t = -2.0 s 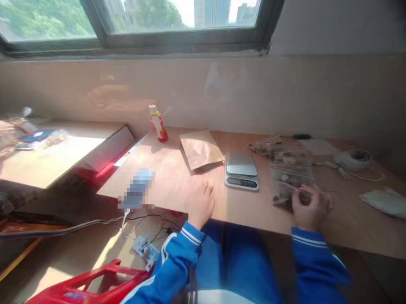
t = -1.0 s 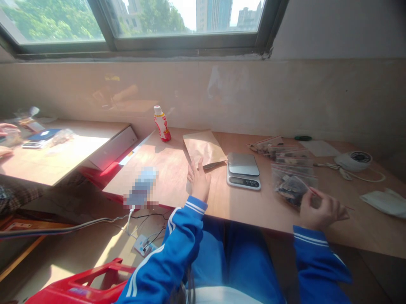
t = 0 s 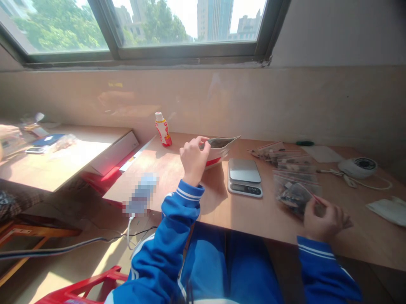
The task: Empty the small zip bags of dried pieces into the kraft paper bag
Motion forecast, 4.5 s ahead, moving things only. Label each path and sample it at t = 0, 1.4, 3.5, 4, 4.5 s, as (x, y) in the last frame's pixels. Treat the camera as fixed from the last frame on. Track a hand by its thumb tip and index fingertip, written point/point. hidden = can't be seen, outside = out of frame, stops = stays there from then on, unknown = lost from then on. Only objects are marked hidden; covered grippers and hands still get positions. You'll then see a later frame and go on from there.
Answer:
kraft paper bag with red label: (214, 154) (210, 161) stops
small clear zip bag: (331, 212) (232, 197) (210, 188) (212, 187) (215, 184)
left hand: (206, 143)/(208, 141) (236, 200)/(239, 207) (215, 185)/(213, 178) (223, 193)/(217, 180) (222, 193)/(212, 176)
right hand: (312, 199)/(314, 200) (242, 202)/(240, 202) unknown

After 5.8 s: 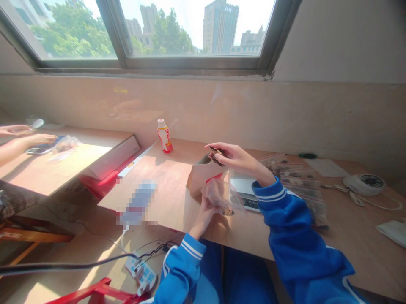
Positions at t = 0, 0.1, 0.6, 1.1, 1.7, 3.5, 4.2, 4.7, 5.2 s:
kraft paper bag with red label: (203, 174) (203, 174) (203, 174) (203, 174) (202, 177) (210, 168) stops
small clear zip bag: (221, 198) (222, 197) (222, 197) (221, 197) (219, 197) (216, 198) (218, 189) (216, 190) (218, 185)
left hand: (220, 209)/(212, 188) (220, 208)/(212, 187) (220, 208)/(210, 187) (220, 208)/(210, 186) (220, 207)/(207, 182) (209, 199)/(210, 186) (219, 202)/(215, 187) stops
right hand: (214, 156)/(205, 148) (215, 158)/(205, 148) (213, 158)/(213, 159) (214, 161)/(211, 161) (201, 163)/(207, 166) (213, 200)/(207, 196) (218, 193)/(217, 194) (217, 196)/(216, 195) (228, 185)/(225, 183)

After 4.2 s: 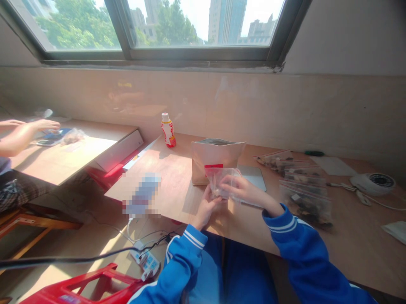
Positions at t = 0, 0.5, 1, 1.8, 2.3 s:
bunch of dark dried pieces: hidden hidden (242, 174) (225, 147) hidden
right hand: (222, 187)/(220, 189) (220, 191)/(219, 189) (232, 180)/(229, 177) (218, 145)/(210, 144) (217, 153)/(208, 153)

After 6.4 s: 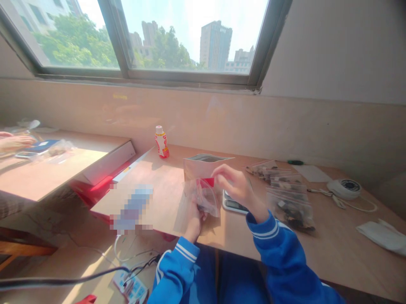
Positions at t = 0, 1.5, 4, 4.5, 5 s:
small clear zip bag: (204, 198) (208, 200) (211, 211) (212, 206) (207, 215)
right hand: (218, 176)/(211, 178) (203, 209)/(205, 214) (222, 202)/(215, 206) (202, 216)/(199, 202) (198, 217)/(197, 206)

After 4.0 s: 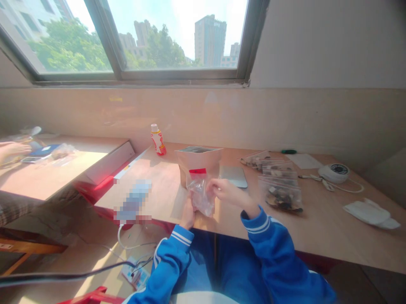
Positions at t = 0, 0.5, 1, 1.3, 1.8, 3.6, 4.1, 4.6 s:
small clear zip bag: (202, 196) (205, 195) (201, 202) (193, 203) (191, 205) (161, 193) stops
small clear zip bag: (282, 195) (282, 195) (282, 195) (282, 195) (282, 195) (278, 187) (222, 205) (218, 216)
right hand: (215, 190)/(208, 194) (197, 205)/(194, 192) (194, 206)/(193, 196) (206, 184)/(197, 195) (198, 198)/(200, 187) (285, 186)/(281, 188) (230, 202)/(228, 206) (217, 214)/(221, 220)

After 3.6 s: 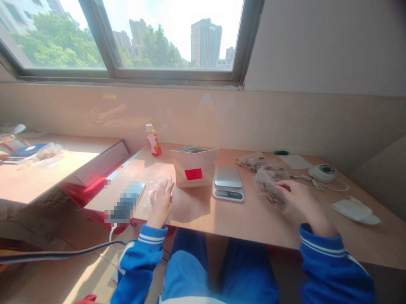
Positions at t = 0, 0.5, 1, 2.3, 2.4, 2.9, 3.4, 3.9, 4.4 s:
small clear zip bag: (271, 187) (216, 205) (213, 217) (192, 201) (192, 199) (192, 195) stops
bunch of dark dried pieces: hidden hidden hidden hidden hidden (208, 186) (204, 139) (191, 148) (196, 144)
left hand: (168, 196)/(174, 184) (222, 217)/(226, 215) (213, 213)/(220, 223) (203, 201)/(200, 190) stops
right hand: (278, 185)/(274, 188) (225, 202)/(223, 206) (213, 214)/(216, 220) (196, 199)/(194, 194) (193, 201)/(193, 195) (204, 189)/(202, 189) (208, 136)/(207, 130) (193, 149)/(187, 147) (195, 147)/(191, 140)

